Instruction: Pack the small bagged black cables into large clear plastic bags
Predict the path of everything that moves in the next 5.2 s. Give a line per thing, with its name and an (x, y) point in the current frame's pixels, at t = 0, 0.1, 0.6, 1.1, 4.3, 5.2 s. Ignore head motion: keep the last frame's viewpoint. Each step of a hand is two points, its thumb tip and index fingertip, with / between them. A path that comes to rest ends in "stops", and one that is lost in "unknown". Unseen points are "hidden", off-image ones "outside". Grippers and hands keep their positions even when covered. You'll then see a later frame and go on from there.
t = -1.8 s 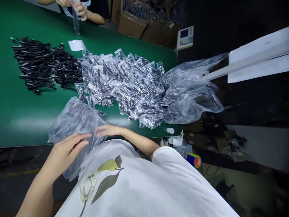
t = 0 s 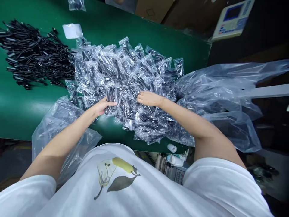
large clear plastic bag: (62, 133) (62, 133) (62, 133) (62, 133) (55, 136) (65, 130)
bunch of small bagged black cables: (112, 99) (108, 102) (102, 106) (103, 112) hidden hidden
left hand: (117, 105)/(114, 101) (114, 106)/(112, 102) (108, 109)/(109, 104) (107, 121)/(107, 112) (49, 171)/(62, 155) (118, 101)/(116, 100)
right hand: (138, 99)/(136, 102) (136, 100)/(135, 100) (131, 92)/(128, 95) (108, 113)/(109, 109) unknown

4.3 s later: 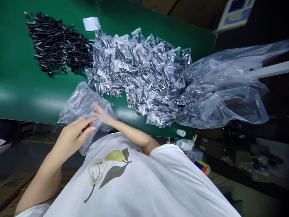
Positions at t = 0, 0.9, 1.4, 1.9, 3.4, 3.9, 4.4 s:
large clear plastic bag: (85, 112) (89, 111) (89, 111) (89, 111) (89, 111) (89, 111) (90, 117)
bunch of small bagged black cables: hidden hidden (135, 93) (139, 97) (116, 87) (126, 89) (117, 146)
left hand: (95, 128)/(100, 120) (136, 85)/(134, 85) (134, 96)/(136, 95) (136, 97)/(139, 99) (119, 87)/(118, 79) (129, 85)/(127, 83) (87, 146)/(91, 139)

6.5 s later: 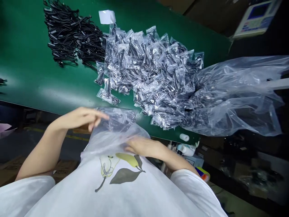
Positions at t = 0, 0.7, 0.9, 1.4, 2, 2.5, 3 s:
bunch of small bagged black cables: (107, 95) (104, 92) (106, 88) (96, 93) (88, 92) (98, 94) (94, 92)
left hand: (101, 115)/(108, 116) (103, 96)/(101, 94) (108, 91)/(105, 88) (101, 92)/(99, 92) (93, 91)/(92, 90) (105, 96)/(104, 94) (99, 91)/(100, 89)

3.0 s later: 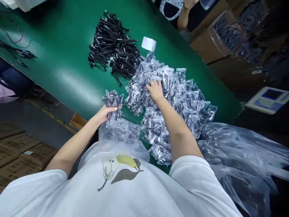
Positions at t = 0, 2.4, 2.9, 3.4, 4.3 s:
large clear plastic bag: (118, 137) (116, 141) (118, 140) (124, 149) (137, 143)
left hand: (119, 109)/(120, 104) (102, 167)/(107, 165) (106, 174)/(111, 179) unknown
right hand: (150, 87)/(145, 88) (111, 143)/(114, 140) (108, 137)/(107, 131) (153, 164)/(147, 162) (166, 151)/(163, 150)

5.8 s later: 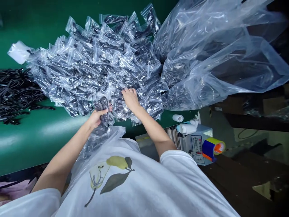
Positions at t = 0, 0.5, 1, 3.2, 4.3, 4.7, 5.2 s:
large clear plastic bag: (95, 146) (95, 146) (95, 146) (88, 145) (92, 144) stops
left hand: (110, 111)/(110, 107) (112, 116)/(110, 112) (112, 112)/(112, 110) outside/(76, 200) unknown
right hand: (124, 97)/(120, 93) (117, 107)/(108, 102) (140, 94)/(136, 92) (90, 155)/(92, 155) (121, 143)/(121, 145) (123, 132)/(122, 133) (159, 103)/(155, 98)

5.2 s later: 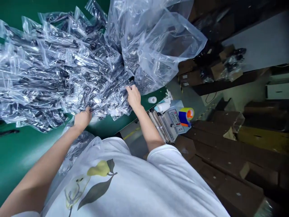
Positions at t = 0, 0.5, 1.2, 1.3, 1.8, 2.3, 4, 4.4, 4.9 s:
large clear plastic bag: (78, 154) (78, 154) (78, 154) (78, 154) (78, 154) (78, 154) (78, 149) (81, 140) (85, 154)
bunch of small bagged black cables: (92, 113) (98, 111) (107, 108) (102, 110) (93, 103) (88, 105) (83, 207) hidden hidden
right hand: (129, 91)/(125, 88) (124, 97)/(124, 95) (113, 107)/(112, 103) (113, 102)/(107, 103) (99, 101)/(97, 102) (112, 76)/(114, 74) (70, 209)/(68, 204) (62, 172)/(62, 172) (83, 204)/(75, 201)

